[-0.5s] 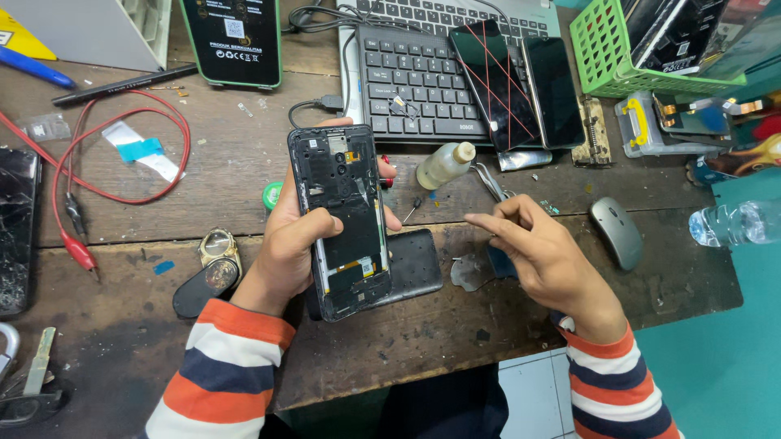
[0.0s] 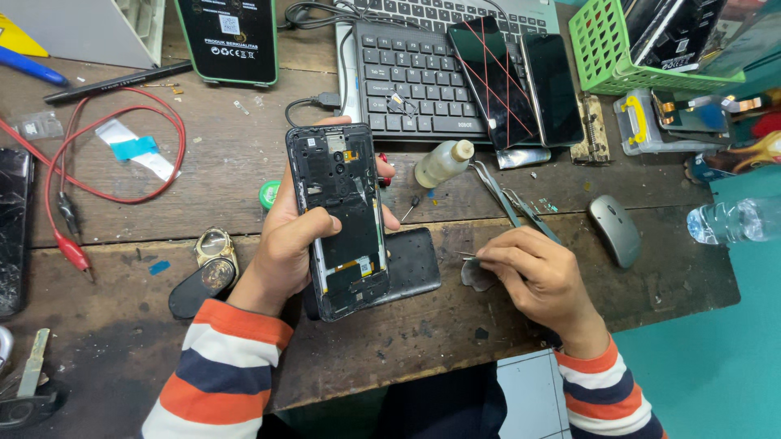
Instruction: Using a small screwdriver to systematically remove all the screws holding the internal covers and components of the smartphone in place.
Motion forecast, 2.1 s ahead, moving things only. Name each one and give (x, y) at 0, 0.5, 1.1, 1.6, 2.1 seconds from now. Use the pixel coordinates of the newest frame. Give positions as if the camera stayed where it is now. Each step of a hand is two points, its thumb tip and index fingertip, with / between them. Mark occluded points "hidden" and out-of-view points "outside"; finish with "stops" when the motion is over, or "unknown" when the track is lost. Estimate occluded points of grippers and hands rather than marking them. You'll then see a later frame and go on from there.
right hand: (488, 256)/(482, 256) (503, 257)/(490, 248) (519, 242)/(507, 238) (504, 225)/(479, 201) (487, 212)/(474, 221)

